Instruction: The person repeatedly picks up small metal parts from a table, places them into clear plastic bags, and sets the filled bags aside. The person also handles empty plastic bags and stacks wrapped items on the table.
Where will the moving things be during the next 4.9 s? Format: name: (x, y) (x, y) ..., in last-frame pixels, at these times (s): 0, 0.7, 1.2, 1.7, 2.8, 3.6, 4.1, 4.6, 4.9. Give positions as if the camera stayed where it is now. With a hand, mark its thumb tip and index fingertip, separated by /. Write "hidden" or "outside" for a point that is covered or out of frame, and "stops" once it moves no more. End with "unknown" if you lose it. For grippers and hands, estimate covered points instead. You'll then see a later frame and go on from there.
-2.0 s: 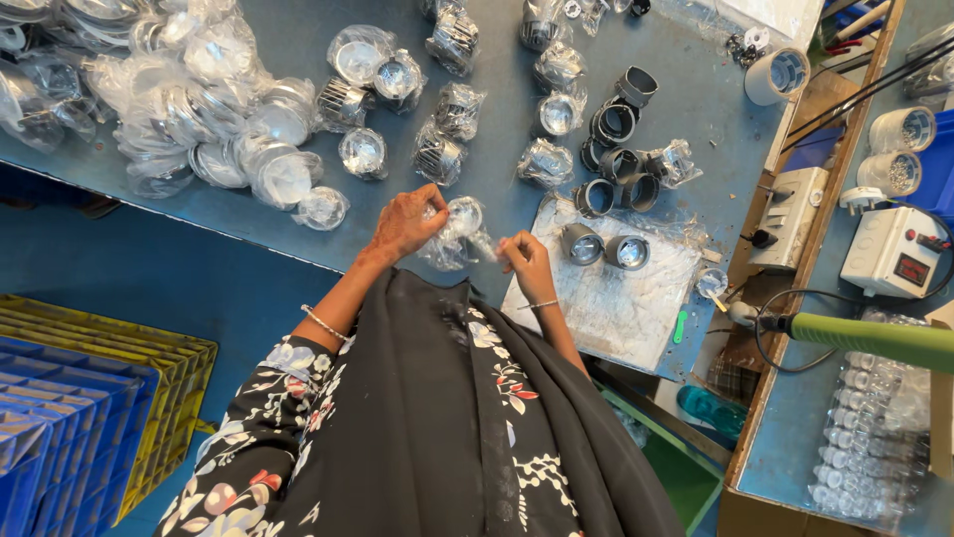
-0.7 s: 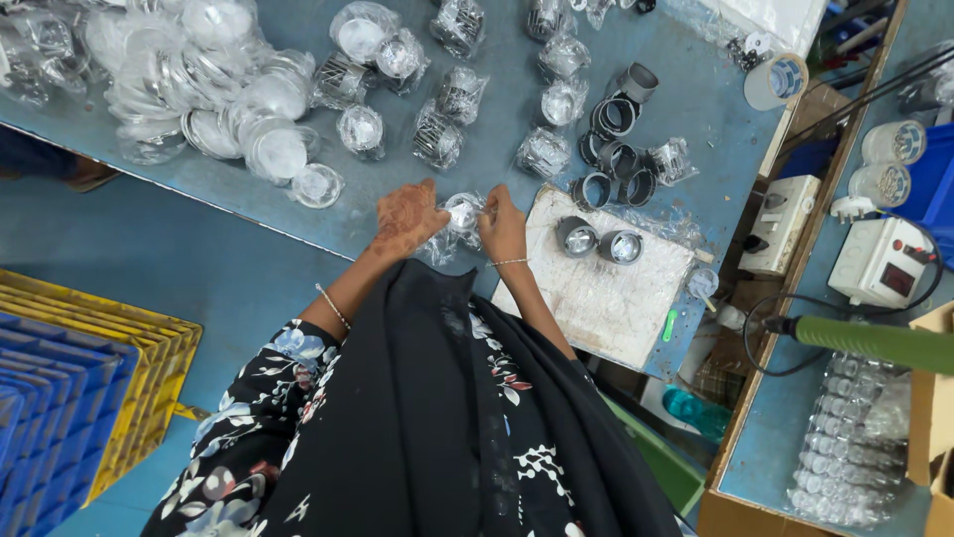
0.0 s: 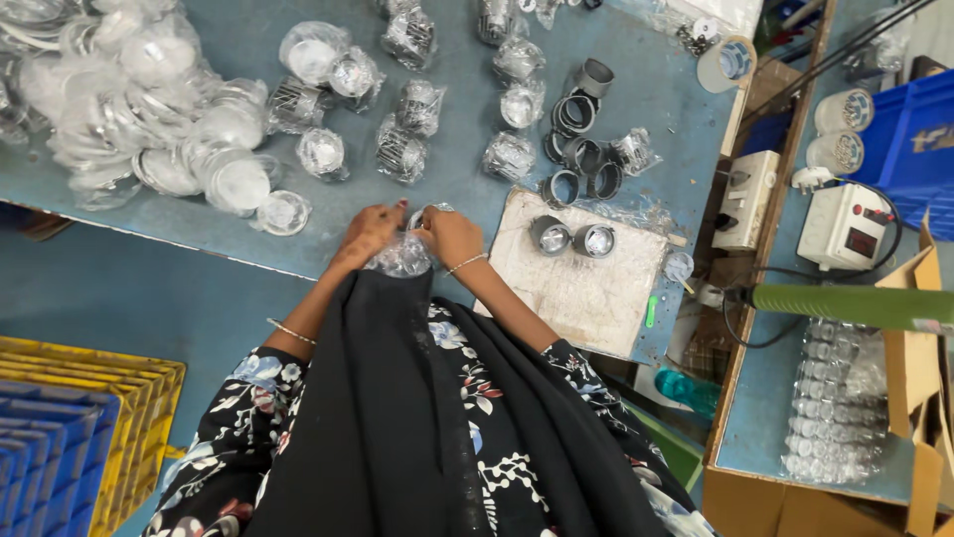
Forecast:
grey metal lamp housing: (423, 227) (434, 230) (542, 220) (632, 192) (639, 200) stops
grey metal lamp housing: (507, 155) (507, 155) (507, 155) (507, 155) (463, 206) (434, 230) (444, 227) (445, 223) (441, 216)
bunch of empty clear plastic bags: (400, 257) (404, 252) (391, 207) (370, 251) (415, 238) (408, 256) (412, 247) (412, 246) (395, 216)
left hand: (412, 199)/(405, 223) (425, 200)/(433, 224) (372, 176)/(381, 195) (366, 222)/(348, 210) (439, 199)/(427, 202) (430, 236)/(424, 211) (435, 232)/(434, 222) (433, 233)/(431, 223) (408, 195)/(397, 187)
right hand: (415, 232)/(427, 223) (445, 240)/(450, 239) (559, 224)/(555, 230) (610, 177)/(621, 179) (445, 223)/(475, 178) (446, 238)/(446, 228) (466, 222)/(464, 223) (454, 234)/(461, 226) (475, 232)/(480, 242)

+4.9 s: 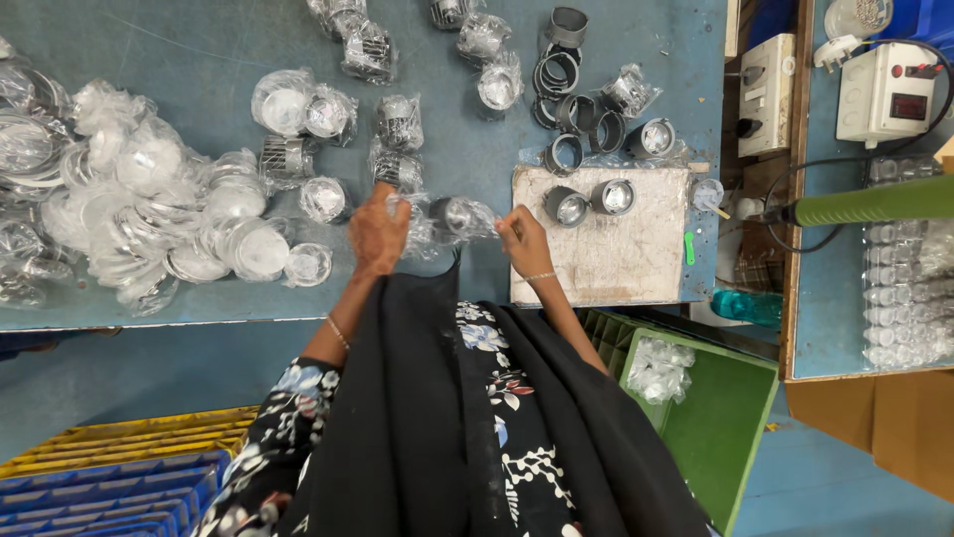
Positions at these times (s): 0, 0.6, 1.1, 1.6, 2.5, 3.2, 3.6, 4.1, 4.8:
grey metal lamp housing: (456, 218) (474, 228) (485, 225) (658, 197) stops
grey metal lamp housing: (395, 170) (395, 170) (395, 170) (395, 170) (428, 181) (445, 210) (450, 218) (432, 230) (444, 242)
bunch of empty clear plastic bags: (411, 228) (427, 250) (450, 250) (375, 216) (333, 259) (430, 266) (437, 272) (406, 269) (437, 274)
left hand: (418, 204)/(405, 200) (439, 231)/(425, 226) (461, 227)/(449, 223) (368, 205)/(363, 165) (334, 248)/(321, 239) (443, 231)/(424, 232) (453, 233)/(436, 216) (414, 239)/(405, 226) (434, 266)/(432, 249)
right hand: (492, 220)/(500, 228) (480, 207)/(501, 195) (503, 213)/(508, 199) (655, 189)/(664, 167) (429, 197)/(427, 188) (449, 228)/(451, 219) (456, 203)/(456, 204) (518, 170)/(521, 170) (435, 236)/(446, 215)

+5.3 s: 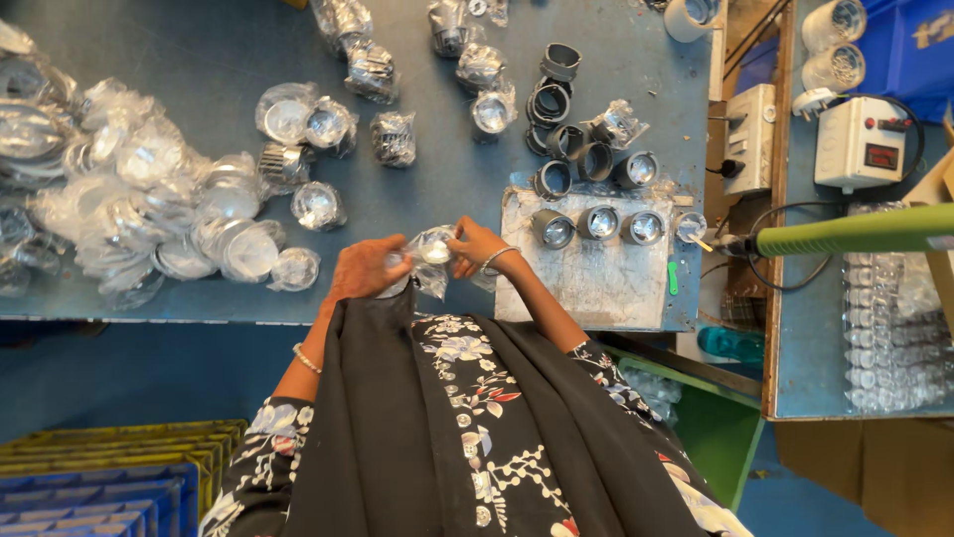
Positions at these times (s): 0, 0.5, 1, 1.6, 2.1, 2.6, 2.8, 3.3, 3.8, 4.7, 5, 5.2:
grey metal lamp housing: (432, 248) (436, 200) (481, 174) (517, 169) stops
grey metal lamp housing: (616, 125) (616, 125) (616, 125) (612, 120) (595, 123) (580, 144) (474, 211) (437, 232) (434, 226) (444, 219) stops
bunch of empty clear plastic bags: (402, 276) (417, 259) (386, 254) (386, 245) (370, 249) (376, 268) (408, 276) (426, 280) (424, 272) (420, 269) (426, 276) (437, 277)
left hand: (407, 259)/(402, 250) (419, 247)/(419, 235) (373, 250)/(384, 226) (363, 223)/(370, 235) (359, 227)/(354, 223) (367, 228)/(367, 238) (407, 234)/(399, 230) (427, 239)/(418, 239) (432, 233)/(418, 229) (414, 228)/(411, 223) (427, 236)/(422, 228) (434, 237)/(428, 228)
right hand: (446, 240)/(452, 237) (433, 186)/(439, 175) (465, 195)/(488, 173) (603, 145)/(604, 105) (579, 146)/(601, 117) (568, 172)/(582, 157) (481, 234)/(484, 217) (448, 238)/(444, 225) (437, 227)/(441, 222) (483, 216)/(484, 208) (448, 221)/(449, 219) (453, 231)/(455, 228)

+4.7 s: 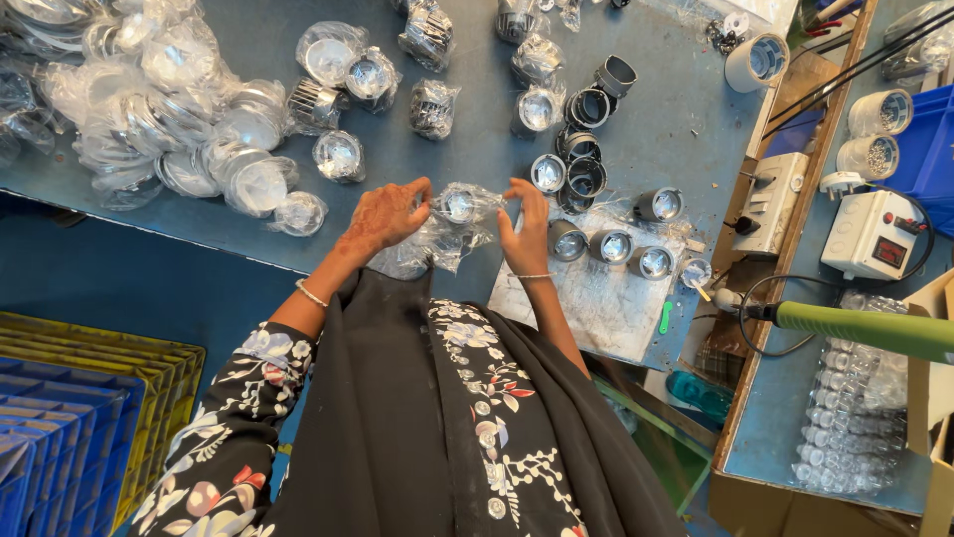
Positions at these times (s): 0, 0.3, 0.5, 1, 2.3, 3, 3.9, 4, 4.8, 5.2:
grey metal lamp housing: (461, 204) (455, 209) (461, 210) (466, 207) (632, 168) stops
grey metal lamp housing: (338, 157) (338, 157) (338, 157) (338, 157) (338, 157) (338, 157) (338, 157) (338, 157) (342, 153) (398, 177)
bunch of empty clear plastic bags: (422, 248) (426, 255) (437, 259) (449, 253) (425, 221) (462, 190) (464, 159) (450, 151) (270, 182) (308, 178)
left hand: (427, 205)/(425, 199) (438, 217)/(434, 207) (444, 219)/(440, 209) (452, 221)/(434, 212) (432, 187)/(427, 186) (463, 141)/(458, 143) (430, 132)/(463, 113) (429, 134)/(455, 116) (277, 156)/(250, 147) (322, 156)/(303, 143)
right hand: (499, 212)/(501, 204) (462, 207)/(463, 205) (464, 218)/(466, 215) (468, 208)/(472, 210) (627, 156)/(638, 157) (447, 227)/(464, 138) (469, 157)/(479, 124) (450, 162)/(468, 122) (340, 146)/(344, 139) (403, 174)/(407, 160)

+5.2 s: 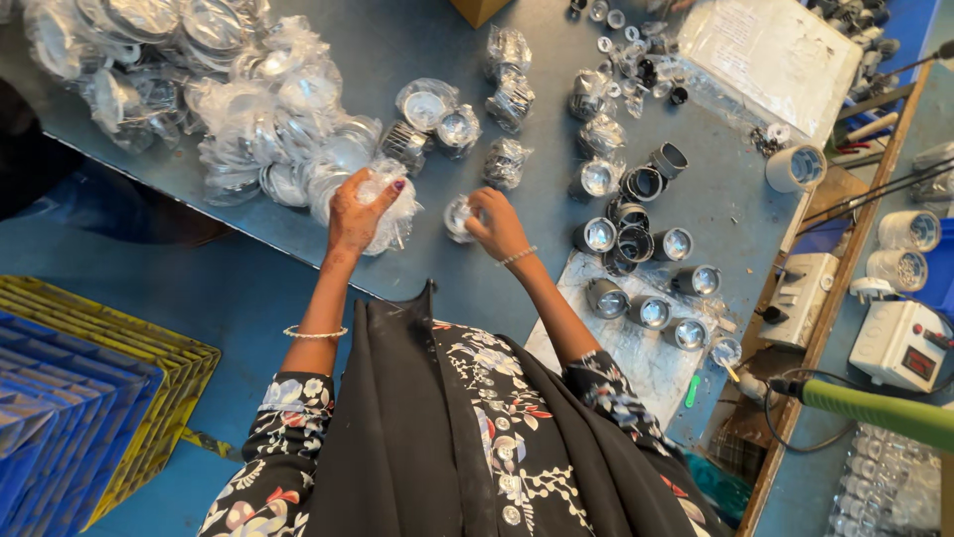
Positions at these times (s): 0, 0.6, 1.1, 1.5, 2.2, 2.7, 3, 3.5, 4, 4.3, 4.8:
grey metal lamp housing: (464, 218) (494, 242) (489, 242) (491, 239) (490, 238) (500, 248) (505, 254) (525, 233) (695, 206) (692, 207) (687, 210)
grey metal lamp housing: (596, 178) (596, 178) (596, 178) (596, 178) (596, 178) (596, 178) (596, 178) (596, 178) (596, 178) (596, 178) (553, 187)
bunch of empty clear plastic bags: (383, 206) (476, 252) (473, 249) (450, 242) (464, 252) (470, 252) (476, 255) (455, 237) (425, 245) (424, 251) (440, 245)
left hand: (401, 188)/(385, 175) (489, 251)/(488, 228) (484, 247)/(483, 225) (468, 232)/(457, 210) (471, 250)/(467, 235) (479, 251)/(476, 236) (486, 255)/(484, 234) (461, 236)/(455, 217) (433, 244)/(430, 230) (433, 249)/(430, 231) (451, 245)/(448, 223)
right hand: (467, 216)/(472, 204) (505, 239)/(505, 231) (497, 247)/(497, 235) (522, 242)/(524, 242) (510, 246)/(508, 239) (503, 254)/(526, 228) (501, 254)/(515, 245) (544, 238)/(544, 240) (703, 196)/(716, 211) (665, 175)/(679, 176) (533, 200)/(535, 187)

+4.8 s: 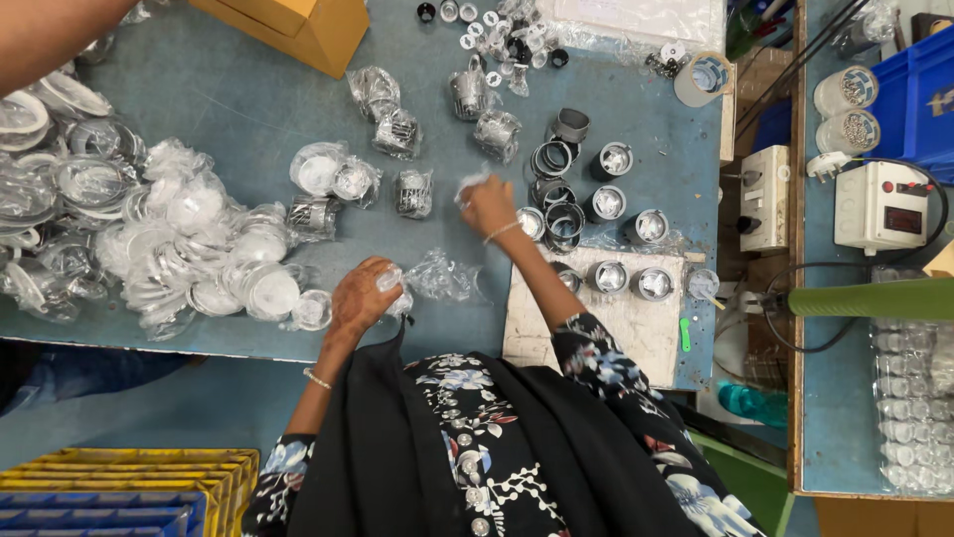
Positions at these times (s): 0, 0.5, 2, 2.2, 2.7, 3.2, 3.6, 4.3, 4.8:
grey metal lamp housing: (473, 194) (449, 240) (449, 240) (449, 240) (447, 248) (439, 244) (444, 242) (452, 250) (448, 258)
bunch of empty clear plastic bags: (392, 289) (385, 291) (398, 254) (391, 261) (407, 289) (410, 290) (401, 281) (415, 297) (427, 306)
left hand: (401, 285)/(393, 264) (389, 269)/(397, 256) (388, 252)/(411, 236) (398, 266)/(400, 232) (409, 305)/(417, 240) (414, 302)/(433, 236) (403, 298)/(423, 240) (408, 315)/(429, 272) (424, 325)/(441, 272)
right hand: (462, 211)/(459, 199) (406, 291)/(404, 246) (396, 287)/(406, 239) (413, 279)/(419, 228) (446, 255)/(452, 228) (435, 256)/(438, 241) (429, 254)/(435, 250) (455, 255)/(458, 254) (454, 270)/(458, 271)

